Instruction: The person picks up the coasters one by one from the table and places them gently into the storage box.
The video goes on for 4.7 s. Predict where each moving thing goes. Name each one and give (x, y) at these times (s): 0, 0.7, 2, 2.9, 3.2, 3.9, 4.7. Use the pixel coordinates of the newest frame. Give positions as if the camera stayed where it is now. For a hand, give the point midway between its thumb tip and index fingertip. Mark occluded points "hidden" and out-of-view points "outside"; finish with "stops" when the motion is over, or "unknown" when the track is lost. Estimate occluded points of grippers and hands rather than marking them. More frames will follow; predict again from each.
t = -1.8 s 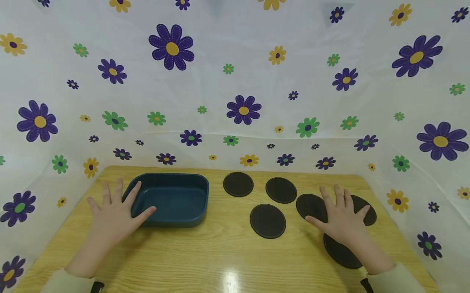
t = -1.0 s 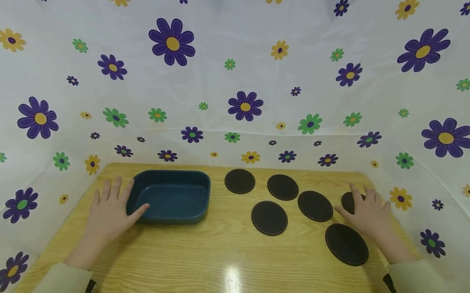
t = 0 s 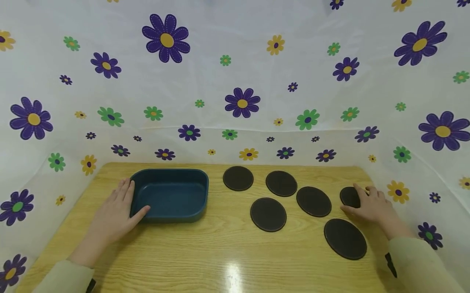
round black coaster: (355, 201) (355, 200) (335, 186) (303, 181) (288, 179) (245, 176) (199, 180)
right hand: (346, 193) (347, 194) (326, 182) (295, 178) (281, 175) (239, 175) (195, 181)

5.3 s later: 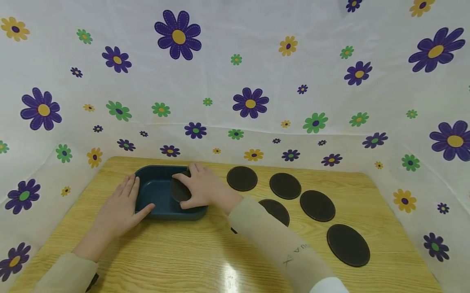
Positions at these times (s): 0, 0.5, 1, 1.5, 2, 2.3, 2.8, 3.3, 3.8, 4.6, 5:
round black coaster: (184, 189) (188, 198) stops
round black coaster: (242, 178) (242, 178) (242, 178) (242, 178) (242, 178) (242, 178) (241, 178) (242, 178) (242, 179) (229, 174) (219, 173)
right hand: (180, 188) (183, 190) (194, 181) (214, 172) (226, 175) (229, 177) (230, 178) (231, 180) (231, 180) (220, 174) (210, 175)

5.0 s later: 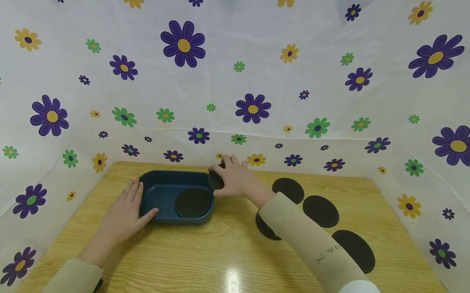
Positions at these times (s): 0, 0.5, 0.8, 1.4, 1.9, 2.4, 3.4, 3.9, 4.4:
round black coaster: (222, 177) (201, 184) (191, 190) (186, 197) (187, 203) stops
right hand: (213, 180) (195, 186) (185, 191) (178, 196) (180, 196) (193, 197) (237, 199) (253, 210) (259, 219)

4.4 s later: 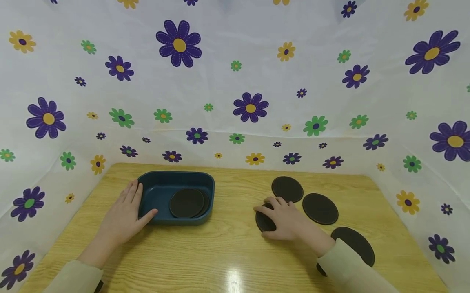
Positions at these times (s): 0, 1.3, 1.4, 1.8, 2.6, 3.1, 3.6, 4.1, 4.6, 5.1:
round black coaster: (273, 220) (245, 198) (238, 194) (220, 188) (193, 191) (188, 199) (189, 202) stops
right hand: (258, 218) (233, 198) (229, 195) (211, 191) (185, 193) (179, 197) (183, 195) (199, 186) (222, 179) (243, 179)

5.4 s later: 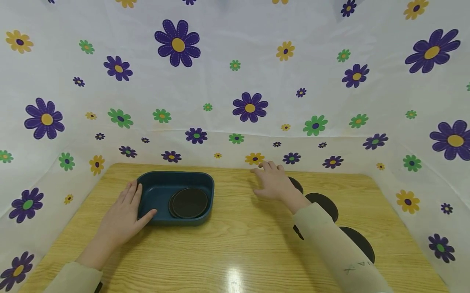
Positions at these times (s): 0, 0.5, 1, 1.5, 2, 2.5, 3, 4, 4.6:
round black coaster: (287, 190) (287, 190) (286, 187) (286, 188) (285, 189) (284, 189) (277, 185) (252, 180) (234, 181)
right hand: (253, 179) (268, 182) (274, 184) (275, 184) (273, 185) (272, 187) (267, 183) (243, 179) (226, 181)

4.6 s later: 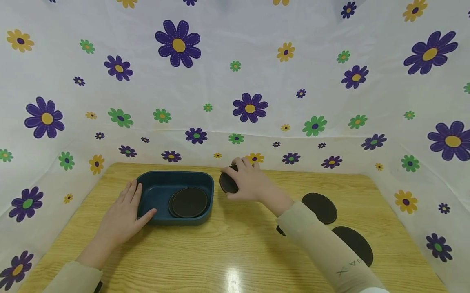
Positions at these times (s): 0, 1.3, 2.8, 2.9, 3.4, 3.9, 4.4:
round black coaster: (234, 181) (194, 193) (187, 202) stops
right hand: (225, 181) (187, 195) (183, 197) (184, 196) (195, 193) (211, 189) (229, 184)

